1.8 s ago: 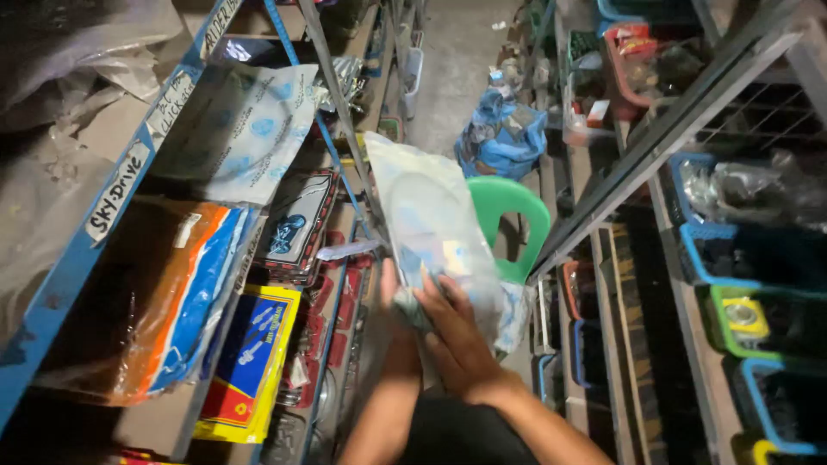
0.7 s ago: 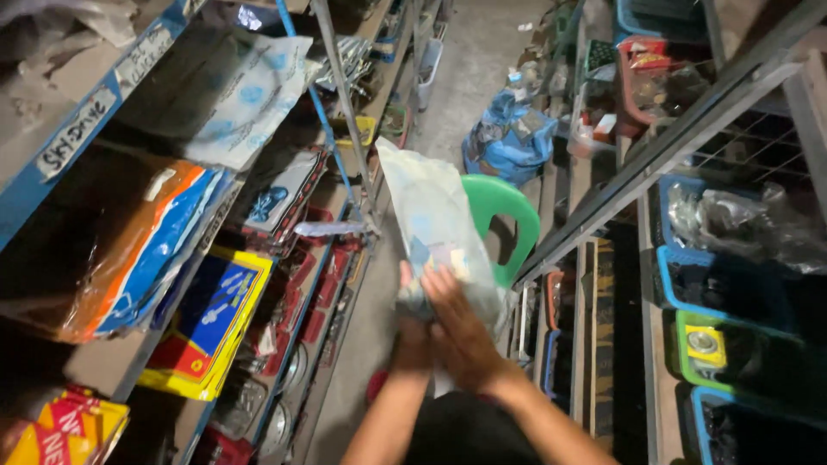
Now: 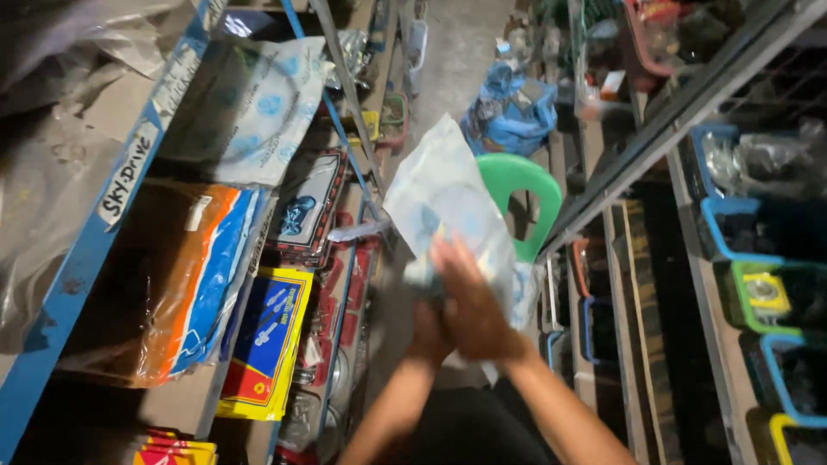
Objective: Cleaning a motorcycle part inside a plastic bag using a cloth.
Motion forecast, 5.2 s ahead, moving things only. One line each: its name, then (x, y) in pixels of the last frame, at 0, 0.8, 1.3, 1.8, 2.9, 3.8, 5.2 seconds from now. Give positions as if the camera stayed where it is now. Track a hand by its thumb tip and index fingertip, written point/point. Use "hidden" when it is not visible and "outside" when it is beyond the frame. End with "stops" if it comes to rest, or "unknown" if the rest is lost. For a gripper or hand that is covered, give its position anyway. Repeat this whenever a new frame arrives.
white plastic bag with blue logos containing a coiled cable: (450, 217) (502, 237) (488, 247) (443, 244) (481, 239) (462, 236) (456, 268)
light blue cloth: (426, 269) (518, 252) (462, 284) (433, 291) (495, 312) (455, 235) (421, 315)
left hand: (419, 281)/(442, 270) (461, 298)/(477, 281) (465, 284)/(458, 253) (450, 293)/(435, 270) (459, 297)/(473, 258) (439, 299)/(441, 286) (377, 276)/(422, 267)
right hand: (447, 304)/(432, 254) (525, 291)/(501, 234) (500, 326)/(454, 262) (443, 330)/(425, 279) (514, 334)/(499, 276) (452, 262)/(457, 209) (460, 328)/(431, 295)

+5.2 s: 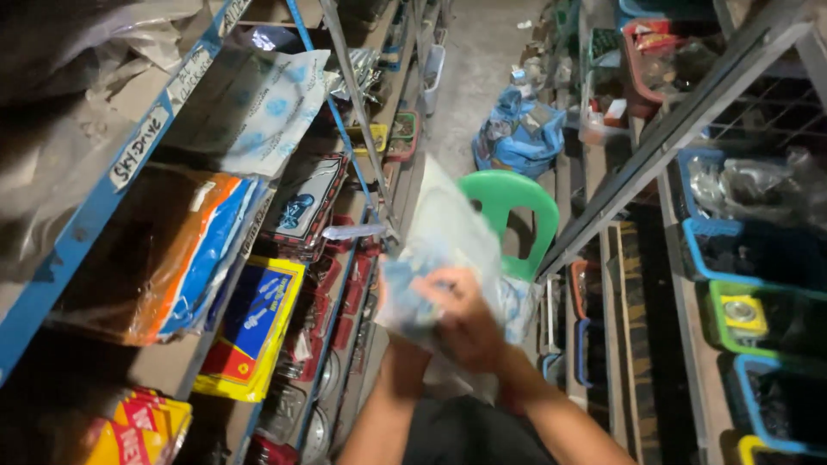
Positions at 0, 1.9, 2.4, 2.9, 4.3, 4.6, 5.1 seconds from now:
white plastic bag with blue logos containing a coiled cable: (446, 258) (475, 215) (446, 208) (480, 216) (460, 225) (494, 214) (520, 213)
light blue cloth: (408, 294) (540, 231) (405, 253) (441, 279) (472, 232) (539, 230) (507, 241)
left hand: (372, 262)/(414, 256) (453, 338)/(445, 314) (369, 264)/(407, 244) (399, 256)/(425, 239) (388, 289)/(405, 240) (434, 278)/(452, 199) (453, 286)/(451, 202)
right hand: (444, 308)/(419, 278) (521, 241)/(527, 212) (416, 285)/(414, 240) (462, 286)/(448, 269) (477, 242)/(475, 230) (546, 238)/(539, 232) (537, 294)/(522, 228)

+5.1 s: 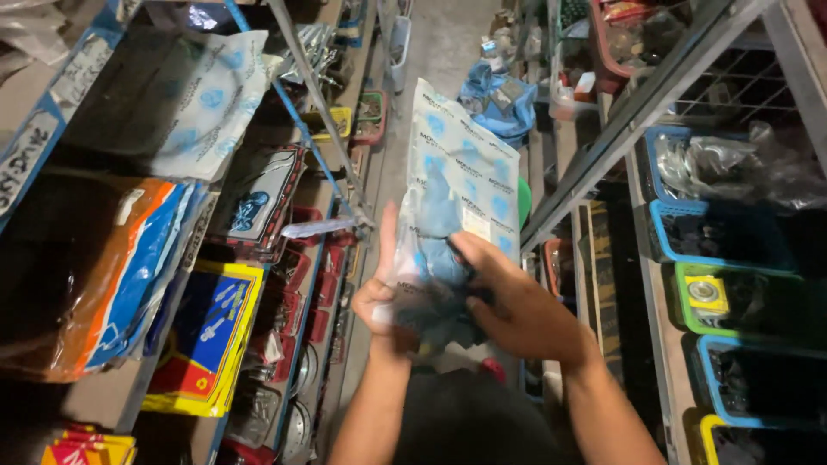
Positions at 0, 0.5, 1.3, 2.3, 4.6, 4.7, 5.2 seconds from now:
white plastic bag with blue logos containing a coiled cable: (457, 213) (430, 228) (444, 222) (424, 189) (425, 220) (436, 226) (466, 244)
light blue cloth: (439, 245) (411, 247) (415, 245) (431, 215) (390, 247) (392, 242) (419, 242)
left hand: (386, 294)/(388, 203) (361, 293)/(372, 206) (378, 264)/(397, 240) (387, 267)/(396, 212) (352, 216)/(409, 218) (370, 228)/(410, 231) (362, 241)/(407, 235)
right hand: (473, 300)/(453, 232) (447, 278)/(426, 223) (418, 275)/(412, 228) (420, 244)/(420, 198) (398, 274)/(389, 230) (391, 291)/(381, 239) (425, 280)/(421, 227)

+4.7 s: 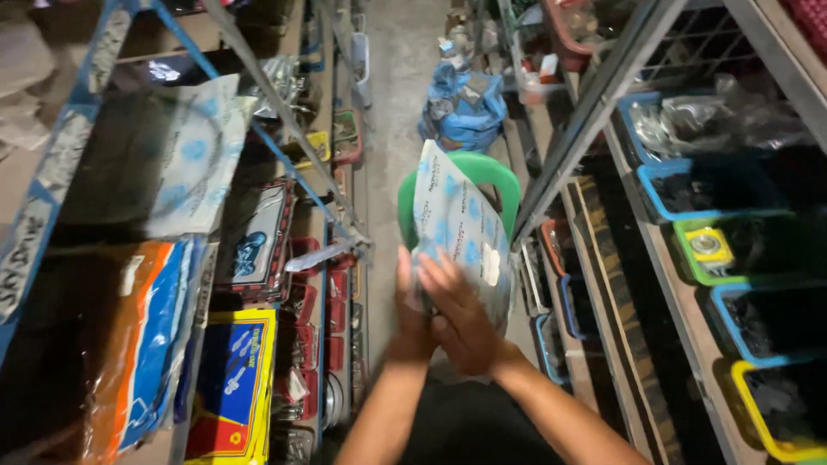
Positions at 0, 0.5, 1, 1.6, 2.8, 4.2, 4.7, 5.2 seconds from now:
white plastic bag with blue logos containing a coiled cable: (459, 239) (497, 254) (501, 258) (467, 242) (470, 262) (465, 263) (473, 267) (487, 260)
light blue cloth: (429, 269) (458, 265) (476, 283) (468, 273) (469, 280) (453, 242) (472, 206) (494, 188)
left hand: (393, 252)/(433, 248) (393, 270)/(436, 256) (424, 292)/(451, 274) (421, 248)/(438, 253) (450, 305)/(451, 268) (421, 329)/(411, 253) (457, 275)/(466, 242) (475, 263)/(476, 233)
right hand: (438, 318)/(416, 267) (471, 301)/(458, 250) (482, 303)/(476, 262) (468, 322)/(461, 271) (478, 299)/(467, 253) (451, 272)/(445, 226) (474, 247)/(469, 204) (487, 239)/(489, 190)

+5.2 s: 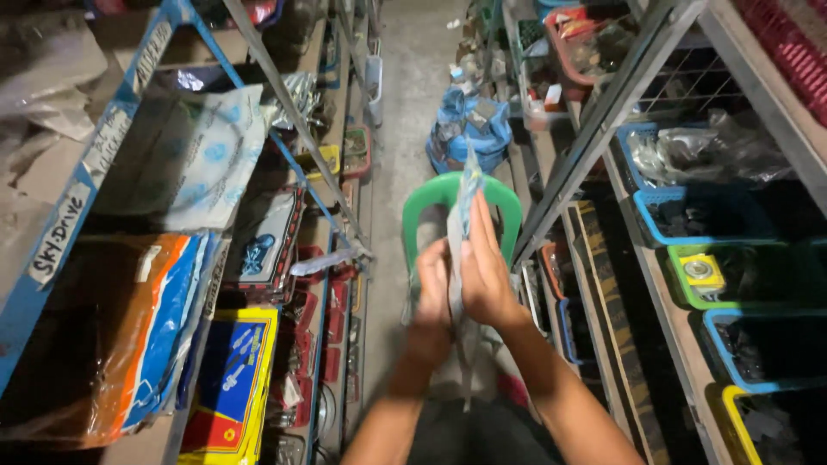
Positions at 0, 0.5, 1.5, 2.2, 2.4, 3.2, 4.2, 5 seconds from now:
white plastic bag with blue logos containing a coiled cable: (459, 265) (457, 275) (452, 270) (442, 280) (433, 249) (438, 255) (441, 231) (410, 245)
light blue cloth: (470, 196) (450, 203) (424, 280) (423, 256) (421, 263) (421, 243) (420, 234) (401, 280)
left hand: (448, 266)/(450, 238) (451, 273)/(453, 238) (408, 282)/(418, 260) (420, 283)/(412, 245) (402, 279)/(398, 235) (444, 296)/(414, 249) (398, 305)/(418, 246) (365, 262)/(391, 240)
right hand: (460, 244)/(466, 198) (456, 238)/(452, 199) (434, 307)/(423, 261) (417, 274)/(418, 239) (432, 289)/(420, 248) (427, 285)/(427, 228) (415, 264)/(414, 213) (413, 307)/(400, 266)

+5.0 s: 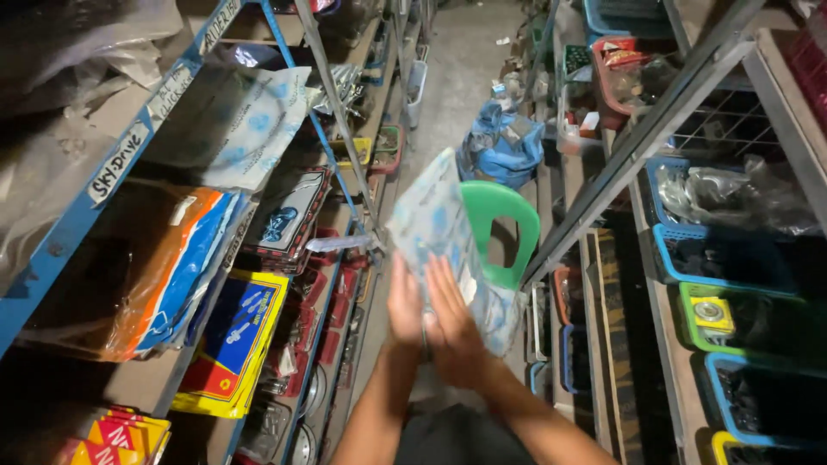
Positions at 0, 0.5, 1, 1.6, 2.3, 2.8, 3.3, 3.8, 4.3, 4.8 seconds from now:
white plastic bag with blue logos containing a coiled cable: (437, 245) (461, 246) (463, 252) (452, 251) (459, 261) (458, 266) (455, 264) (465, 254) (445, 277) (477, 257)
light blue cloth: (426, 278) (444, 269) (455, 274) (428, 284) (430, 272) (442, 251) (438, 258) (440, 256) (446, 259) (423, 255)
left hand: (392, 257)/(418, 239) (399, 275)/(424, 257) (383, 284)/(424, 271) (417, 287)/(435, 267) (375, 266)/(414, 252) (398, 290)/(408, 272) (431, 293)/(425, 270) (395, 279)/(421, 262) (400, 274)/(438, 262) (399, 265)/(433, 261)
right hand: (435, 305)/(427, 264) (445, 297)/(447, 250) (448, 302)/(444, 254) (442, 332)/(425, 278) (436, 337)/(423, 285) (440, 290)/(434, 254) (434, 302)/(430, 256) (438, 288)/(438, 241) (440, 295)/(441, 252) (431, 306)/(418, 263)

